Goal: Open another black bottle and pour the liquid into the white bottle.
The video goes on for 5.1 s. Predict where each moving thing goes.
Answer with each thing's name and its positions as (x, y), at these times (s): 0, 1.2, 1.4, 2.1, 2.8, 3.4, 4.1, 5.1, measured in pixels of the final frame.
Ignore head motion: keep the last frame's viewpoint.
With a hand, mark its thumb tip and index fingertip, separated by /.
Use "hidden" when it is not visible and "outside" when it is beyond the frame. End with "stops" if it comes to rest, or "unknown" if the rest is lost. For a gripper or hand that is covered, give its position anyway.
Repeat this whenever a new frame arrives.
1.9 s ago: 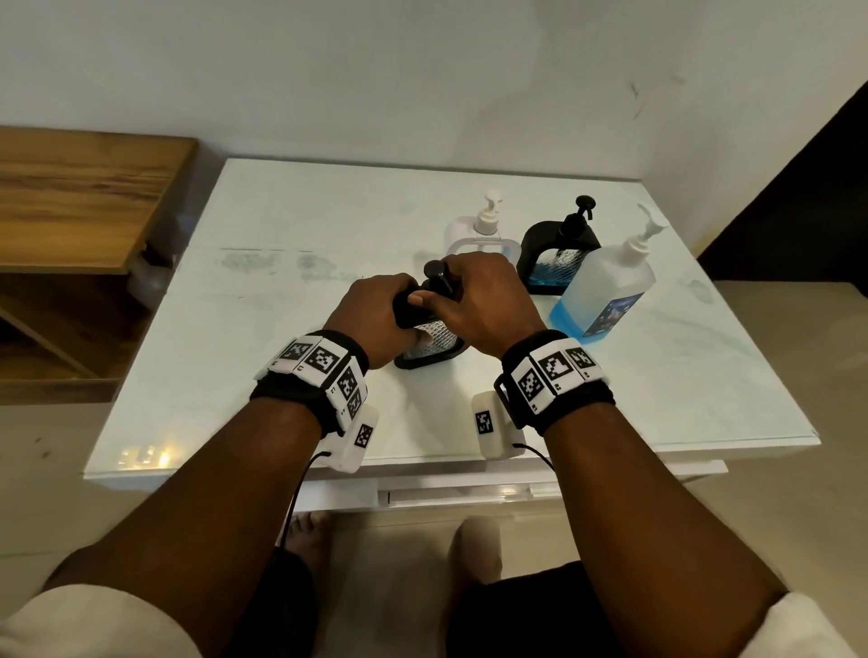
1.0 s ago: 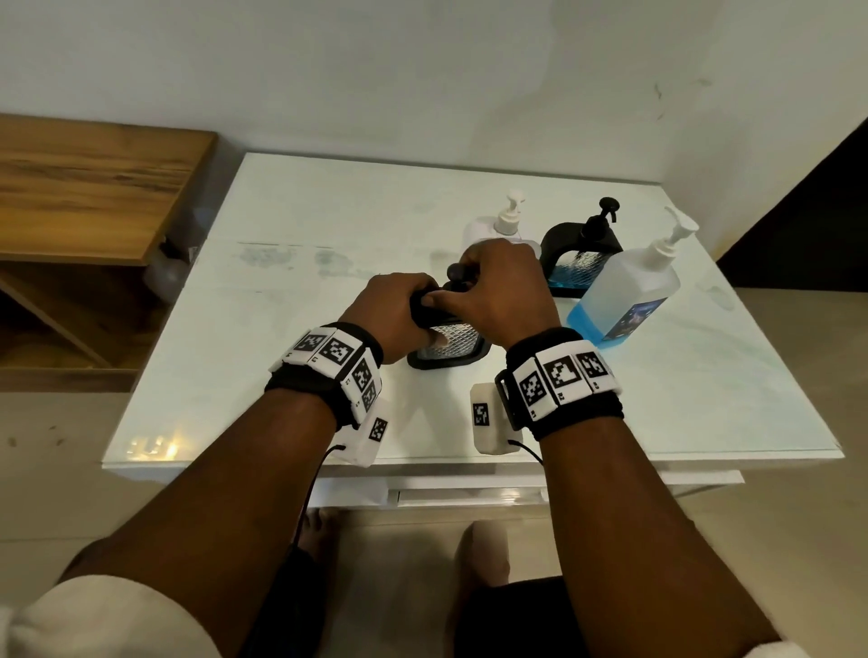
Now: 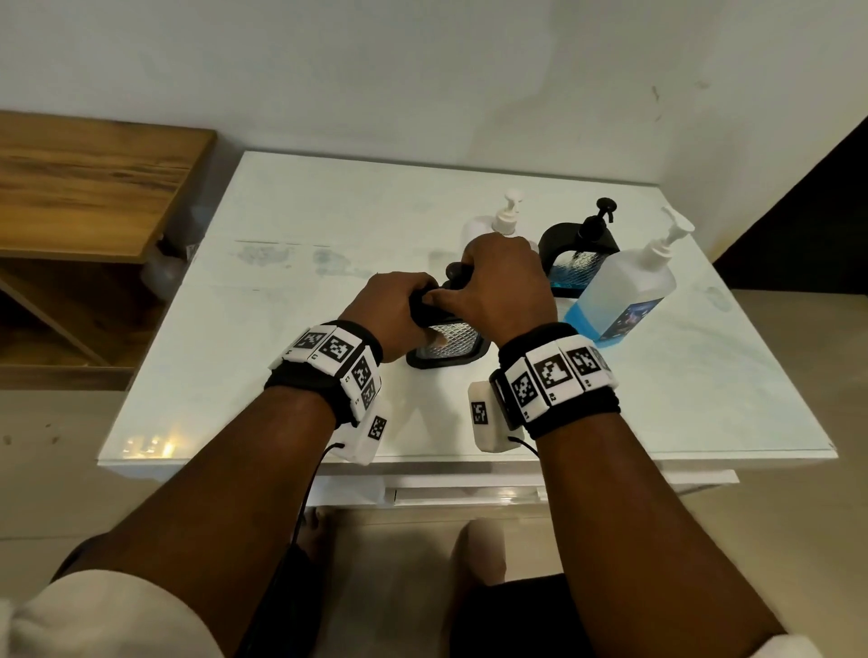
black pump cap with tube: (457, 277) (459, 278) (460, 278) (458, 278) (459, 277) (455, 275) (459, 266) (544, 230)
right hand: (428, 293)/(466, 281) (433, 297)/(463, 282) (453, 308)/(451, 252) (441, 305)/(460, 244) (438, 290)/(453, 230) (438, 296)/(461, 213) (443, 282)/(471, 232) (528, 247)/(530, 217)

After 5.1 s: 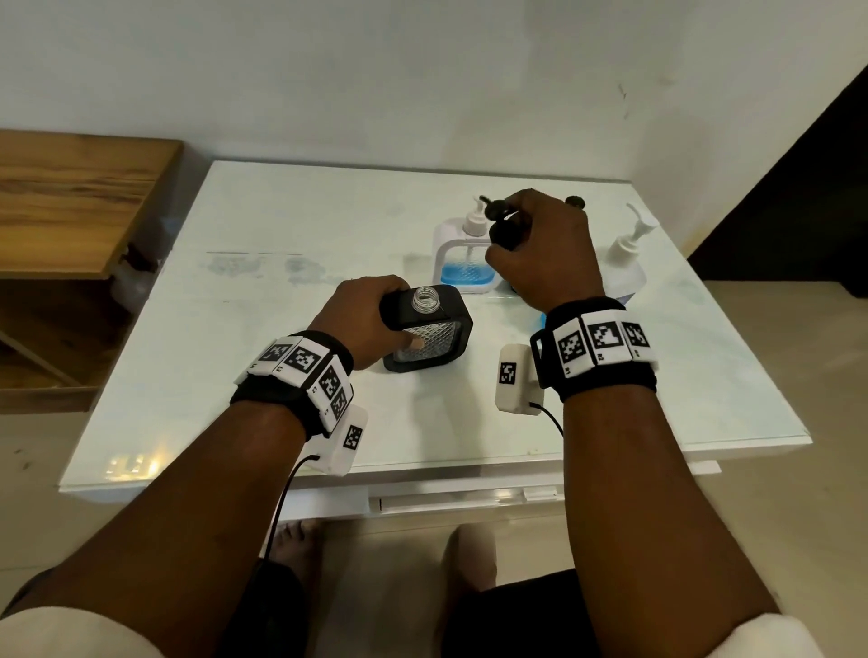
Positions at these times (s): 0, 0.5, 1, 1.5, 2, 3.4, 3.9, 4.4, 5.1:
black square bottle with clear textured window: (429, 328) (426, 329) (427, 329) (432, 329) (459, 335) (432, 298) (411, 266) (428, 268) (434, 275)
black pump cap with tube: (506, 229) (469, 296) (473, 308) (477, 327) (477, 327) (477, 327) hidden hidden hidden
large translucent white pump bottle of blue liquid: (620, 277) (620, 277) (620, 277) (620, 277) (620, 277) (509, 339) (444, 354) (434, 354) (430, 355)
left hand: (416, 342)/(410, 300) (414, 341)/(409, 300) (415, 340)/(408, 301) (421, 340)/(410, 303) (447, 345)/(439, 308) (445, 320)/(408, 300) (423, 297)/(393, 268) (437, 295)/(420, 263) (448, 303)/(433, 264)
right hand: (496, 247)/(497, 217) (463, 306)/(464, 281) (458, 307)/(465, 280) (545, 204)/(553, 190) (588, 230)/(633, 216) (523, 259)/(523, 263) (471, 256)/(460, 271) (491, 246)/(476, 252) (484, 252)/(469, 231)

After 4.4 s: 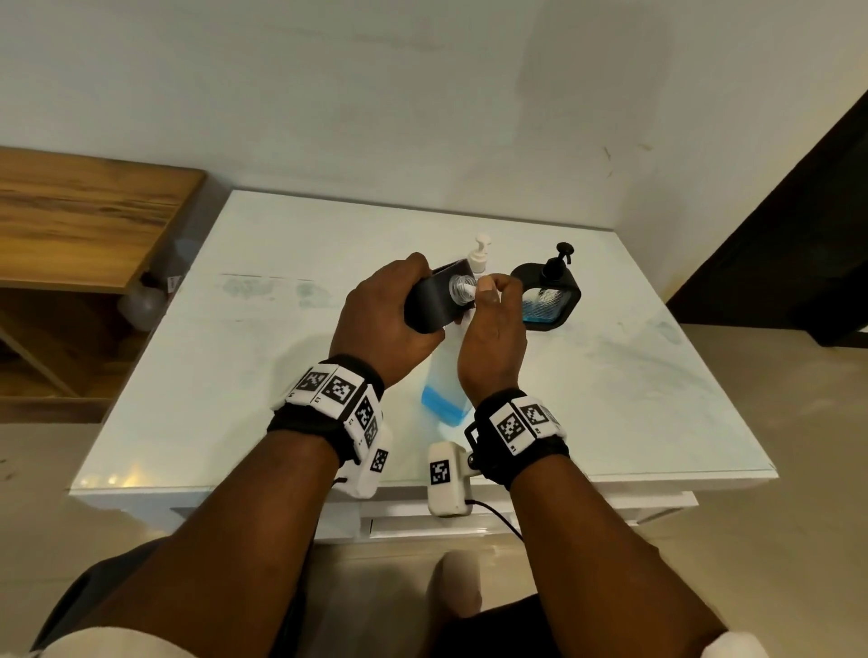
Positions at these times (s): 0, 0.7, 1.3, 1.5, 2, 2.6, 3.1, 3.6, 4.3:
right hand: (492, 284)/(478, 288) (486, 289)/(472, 270) (489, 288)/(472, 268) (481, 288)/(471, 270) (486, 288)/(468, 266) (475, 293)/(459, 275) (480, 291)/(458, 274) (479, 292)/(468, 272) (483, 287)/(468, 276)

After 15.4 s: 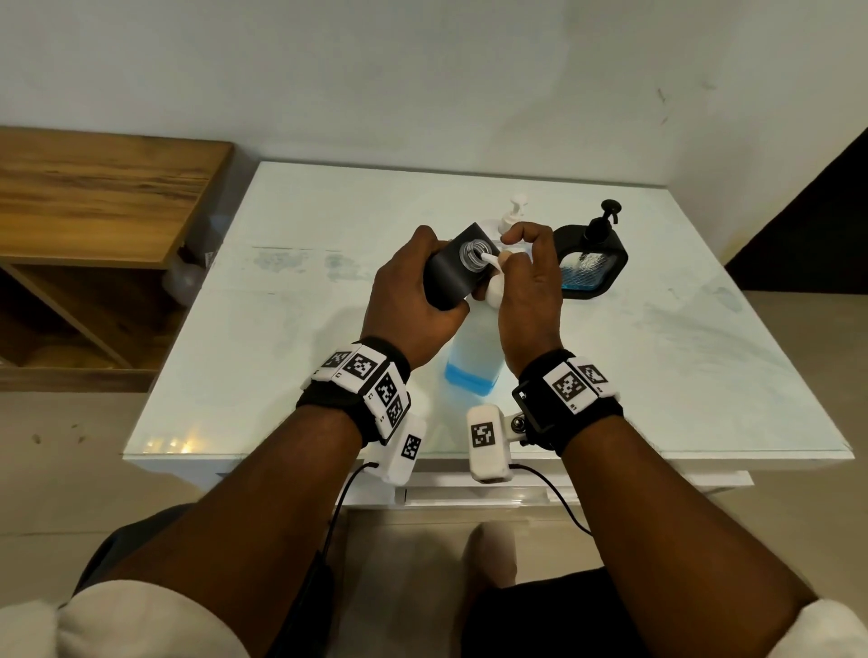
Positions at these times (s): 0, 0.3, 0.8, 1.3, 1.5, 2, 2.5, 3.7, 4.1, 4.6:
black square bottle with clear textured window: (457, 269) (457, 268) (458, 269) (460, 267) (458, 267) (459, 270) (452, 273) (443, 257) (438, 257) (429, 258)
large translucent white pump bottle of blue liquid: (477, 339) (477, 340) (477, 339) (476, 340) (475, 341) (478, 343) (468, 346) (463, 325) (462, 322) (456, 327)
left hand: (468, 298)/(444, 268) (469, 296)/(444, 267) (468, 297)/(446, 268) (472, 296)/(445, 267) (470, 296)/(445, 268) (469, 297)/(442, 270) (462, 300)/(436, 271) (448, 287)/(429, 255) (440, 286)/(423, 256) (430, 284)/(416, 254)
right hand: (502, 256)/(504, 244) (504, 255)/(506, 242) (508, 257)/(502, 243) (509, 259)/(508, 245) (507, 260)/(508, 245) (516, 256)/(500, 253) (486, 283)/(509, 248) (431, 324)/(491, 245) (428, 319)/(484, 245) (427, 316)/(475, 250)

